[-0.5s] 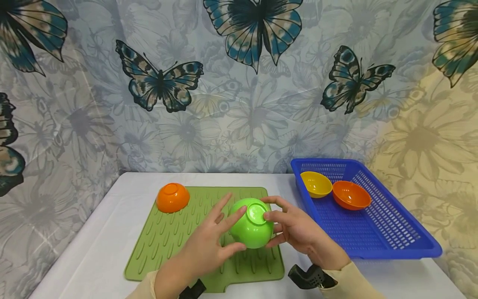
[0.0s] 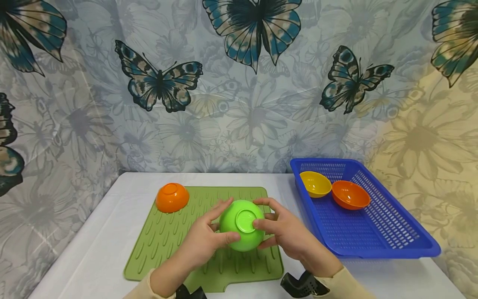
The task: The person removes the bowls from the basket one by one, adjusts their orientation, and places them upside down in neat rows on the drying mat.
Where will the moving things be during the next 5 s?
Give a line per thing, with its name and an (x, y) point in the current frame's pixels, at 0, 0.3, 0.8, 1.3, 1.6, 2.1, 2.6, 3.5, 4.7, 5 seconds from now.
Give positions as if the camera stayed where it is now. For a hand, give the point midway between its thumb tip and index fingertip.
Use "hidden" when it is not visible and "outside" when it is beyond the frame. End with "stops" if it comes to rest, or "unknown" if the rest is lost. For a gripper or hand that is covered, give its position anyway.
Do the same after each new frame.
green plastic bowl: (242, 225) (241, 225) (239, 222) (240, 215) (245, 202) (249, 196) stops
left hand: (244, 216) (243, 217) (240, 216) (240, 207) (246, 194) (251, 188) (253, 190) (255, 194) stops
right hand: (259, 213) (258, 213) (255, 218) (254, 210) (259, 197) (263, 191) (264, 193) (269, 195) (333, 156) (376, 155)

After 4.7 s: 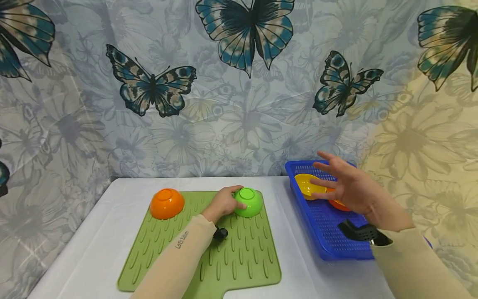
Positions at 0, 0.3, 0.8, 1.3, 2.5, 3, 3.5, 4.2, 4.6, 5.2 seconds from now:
orange plastic bowl: (341, 203) (341, 203) (341, 203) (341, 203) (342, 206) (342, 206) (343, 205) (345, 193) (335, 195) (312, 203)
right hand: (328, 158) (368, 156) (371, 178) (367, 188) (359, 201) (360, 205) (365, 204) (362, 193) (350, 193) (327, 197)

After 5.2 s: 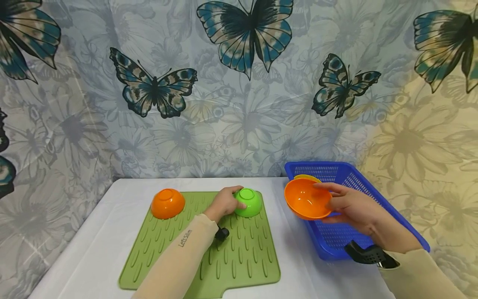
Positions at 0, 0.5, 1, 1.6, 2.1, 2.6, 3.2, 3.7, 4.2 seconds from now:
orange plastic bowl: (308, 199) (288, 209) (274, 214) (257, 221) (248, 224) (240, 221) (239, 227) (242, 241) (246, 251)
left hand: (251, 197) (251, 196) (253, 204) (246, 217) (244, 220) (238, 219) (241, 239) (240, 265) (245, 280)
right hand: (325, 197) (304, 206) (292, 210) (275, 215) (265, 219) (275, 198) (272, 208) (263, 218) (258, 230)

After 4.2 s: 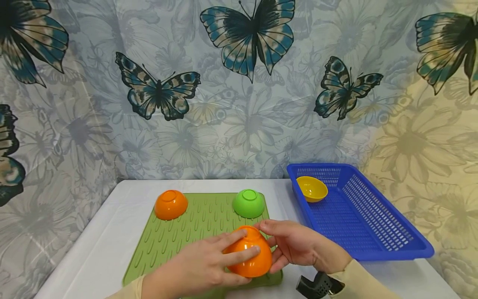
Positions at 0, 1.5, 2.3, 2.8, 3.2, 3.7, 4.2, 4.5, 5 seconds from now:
orange plastic bowl: (249, 252) (244, 231) (220, 238) (181, 243) (163, 249) (157, 251) stops
left hand: (247, 281) (246, 230) (220, 235) (179, 239) (159, 246) (153, 248) (160, 248) stops
right hand: (261, 231) (257, 220) (236, 233) (198, 235) (181, 241) (174, 244) (173, 245) (175, 247) (182, 244)

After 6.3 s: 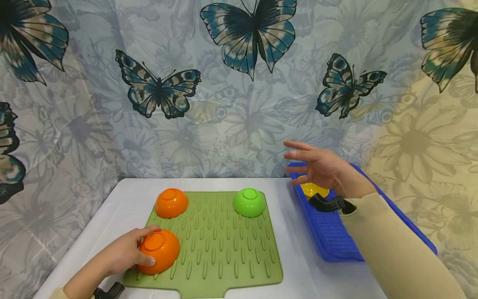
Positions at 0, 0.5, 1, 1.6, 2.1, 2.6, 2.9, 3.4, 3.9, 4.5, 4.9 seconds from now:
yellow plastic bowl: (314, 190) (314, 190) (314, 190) (313, 188) (312, 188) (315, 187) (316, 187) (324, 182) (326, 180) (313, 182) (301, 190)
right hand: (294, 149) (335, 154) (333, 177) (330, 186) (331, 190) unknown

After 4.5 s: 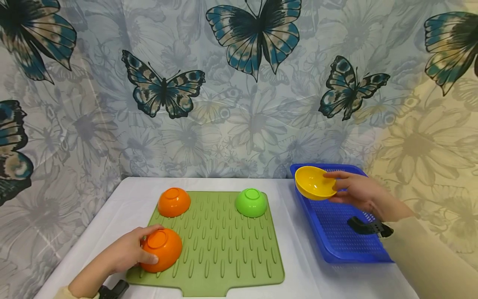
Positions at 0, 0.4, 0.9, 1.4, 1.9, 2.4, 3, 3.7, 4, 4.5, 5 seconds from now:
yellow plastic bowl: (316, 183) (304, 190) (289, 200) (268, 221) (258, 232) (254, 233) (244, 225) (250, 236) (254, 252) (257, 259) (257, 247)
right hand: (334, 183) (323, 189) (309, 200) (288, 219) (278, 230) (272, 231) (283, 212) (277, 218) (270, 229) (270, 240) (272, 234)

